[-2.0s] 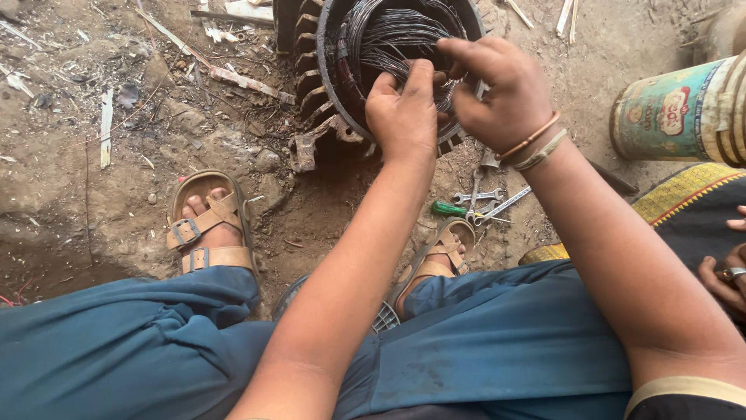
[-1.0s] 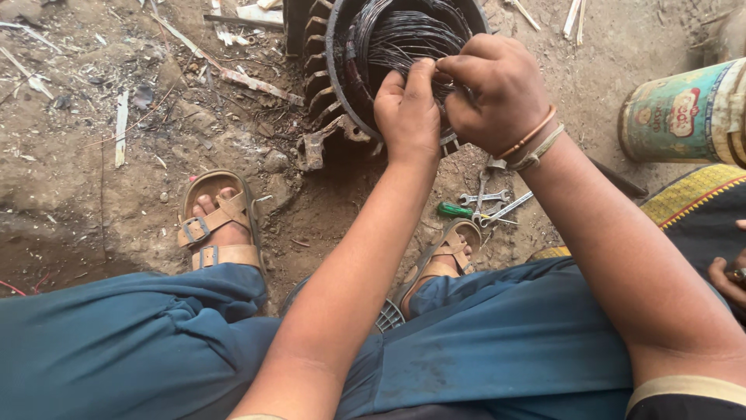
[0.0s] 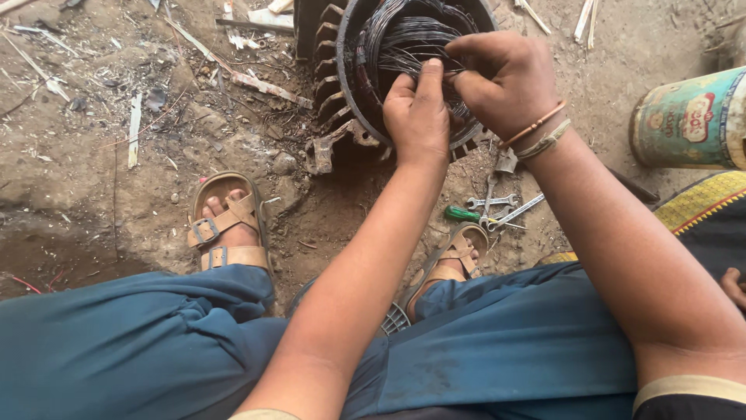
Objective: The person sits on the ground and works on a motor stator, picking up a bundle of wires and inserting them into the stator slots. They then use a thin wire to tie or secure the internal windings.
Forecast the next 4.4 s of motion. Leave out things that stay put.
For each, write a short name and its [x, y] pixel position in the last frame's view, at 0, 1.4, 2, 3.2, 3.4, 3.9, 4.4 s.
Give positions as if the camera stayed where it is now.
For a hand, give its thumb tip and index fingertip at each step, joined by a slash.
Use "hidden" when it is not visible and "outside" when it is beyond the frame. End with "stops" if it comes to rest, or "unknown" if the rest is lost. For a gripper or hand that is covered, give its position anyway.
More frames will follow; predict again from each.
left hand: [431, 60]/[441, 82] [431, 54]/[431, 65] [433, 58]/[437, 72] [438, 61]/[439, 70] [436, 59]/[439, 69] [433, 61]/[432, 60] [437, 57]/[439, 64]
right hand: [471, 72]/[456, 51] [470, 82]/[452, 64] [477, 69]/[465, 58] [484, 73]/[466, 54] [482, 74]/[466, 60] [472, 80]/[458, 73] [479, 68]/[464, 57]

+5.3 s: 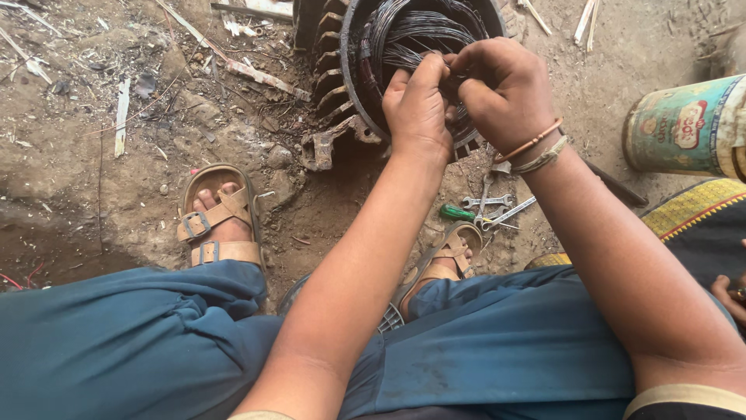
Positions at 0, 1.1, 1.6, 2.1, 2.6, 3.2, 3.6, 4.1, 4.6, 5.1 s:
left hand: [438, 57]/[435, 63] [437, 40]/[433, 58] [441, 51]/[435, 60] [440, 49]/[434, 59] [440, 53]/[432, 57] [424, 55]/[431, 63] [422, 39]/[429, 55] [437, 47]/[432, 60] [439, 46]/[436, 46] [433, 38]/[432, 55]
right hand: [478, 81]/[459, 66] [478, 72]/[463, 59] [479, 52]/[474, 35] [475, 56]/[468, 42] [486, 69]/[469, 58] [486, 54]/[475, 41] [484, 64]/[466, 51] [482, 73]/[462, 51] stops

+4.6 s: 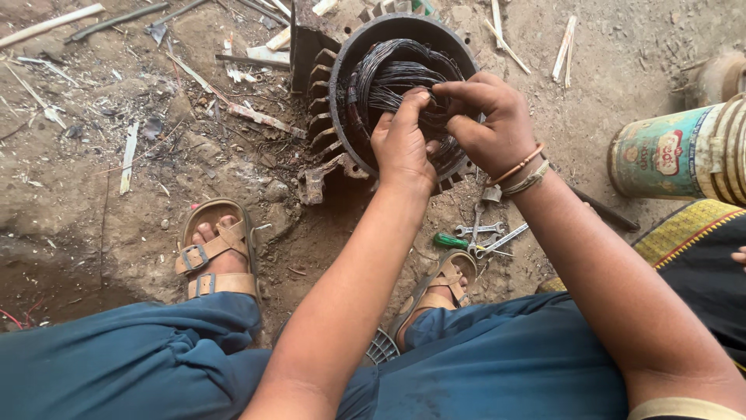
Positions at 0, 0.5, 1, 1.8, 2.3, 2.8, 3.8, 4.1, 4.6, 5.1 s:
bundle of dark winding wires: [401, 77] [401, 77] [399, 79] [397, 78] [404, 84] [402, 99] [395, 91] [394, 78] stops
left hand: [420, 93]/[417, 92] [414, 86]/[414, 100] [418, 88]/[416, 96] [417, 90]/[414, 99] [407, 103]/[415, 109] [381, 128]/[397, 131] [412, 128]/[424, 144] [408, 111]/[425, 118] [405, 87]/[416, 102] [394, 88]/[401, 95]
right hand: [460, 119]/[441, 91] [463, 118]/[442, 95] [455, 97]/[439, 73] [455, 112]/[438, 95] [484, 56]/[472, 45] [451, 40]/[452, 9] [476, 44]/[477, 18] [436, 140]/[431, 83] [435, 156]/[429, 100] [411, 152]/[418, 105]

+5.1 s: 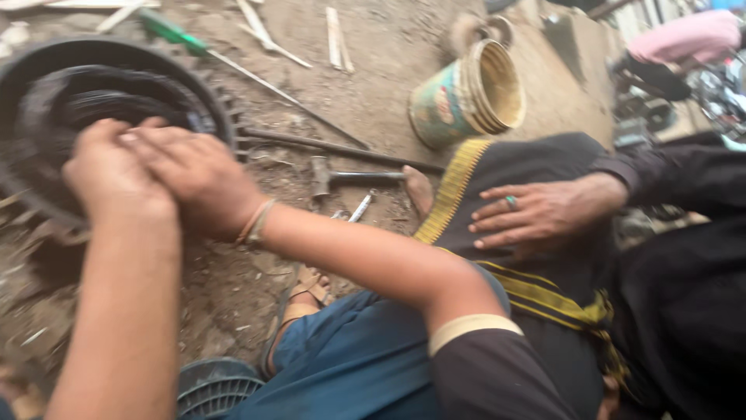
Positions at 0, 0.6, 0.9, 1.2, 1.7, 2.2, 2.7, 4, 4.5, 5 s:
bundle of dark winding wires: [103, 105] [115, 108] [118, 106] [116, 107] [118, 108] [124, 107] [130, 106] [135, 111] [123, 112] [106, 110]
left hand: [114, 122]/[127, 127] [106, 127]/[125, 129] [102, 126]/[123, 129] [103, 126]/[125, 129] [102, 125]/[125, 127] [102, 128]/[116, 132] [101, 128]/[118, 135] [99, 127]/[118, 135] stops

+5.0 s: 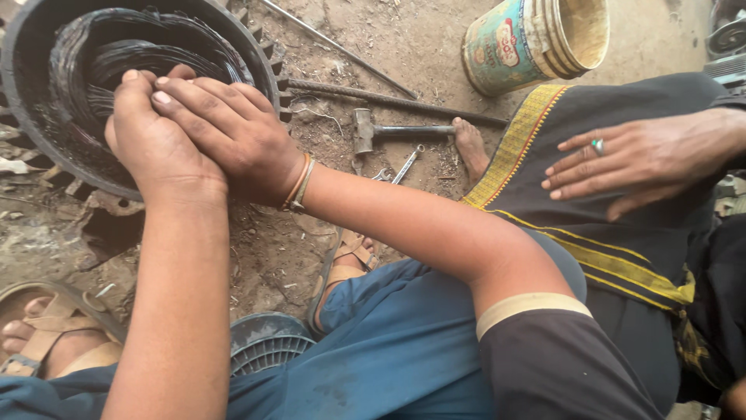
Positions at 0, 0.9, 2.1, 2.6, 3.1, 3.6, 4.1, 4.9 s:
finned metal motor stator: [140, 91] [140, 91] [140, 91] [140, 91] [140, 91] [182, 82] [184, 92] [167, 86]
bundle of dark winding wires: [135, 58] [133, 59] [125, 48] [120, 47] [153, 77] [153, 77] [153, 77] [164, 62]
left hand: [129, 75]/[157, 81] [57, 88]/[101, 106] outside outside outside [125, 134]/[40, 161] [120, 148]/[36, 162] [195, 100]/[190, 95]
right hand: [190, 140]/[162, 92] [173, 95]/[174, 90] [152, 79]/[156, 76] [144, 73]/[142, 71] outside outside/[257, 15] [233, 33]/[224, 60] [263, 1]/[254, 33]

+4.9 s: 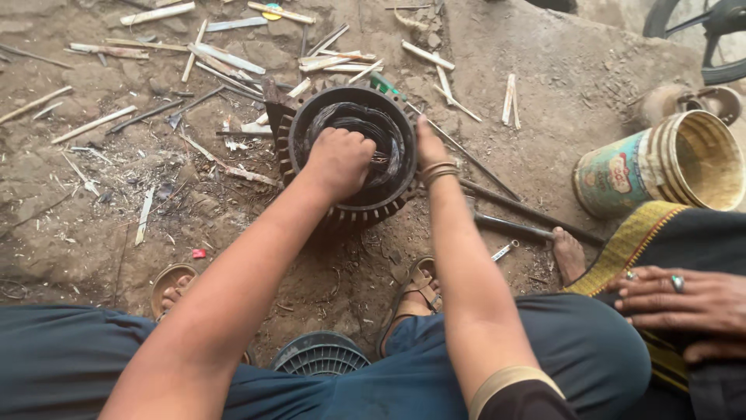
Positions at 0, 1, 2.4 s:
finned metal motor stator: [351, 149] [346, 151] [316, 146]
bundle of dark winding wires: [358, 135] [352, 137] [306, 127]
left hand: [366, 159]/[364, 156] [356, 173]/[354, 168] [327, 171]/[326, 173]
right hand: [423, 114]/[409, 132] [419, 125]/[416, 131] [397, 106]/[384, 109]

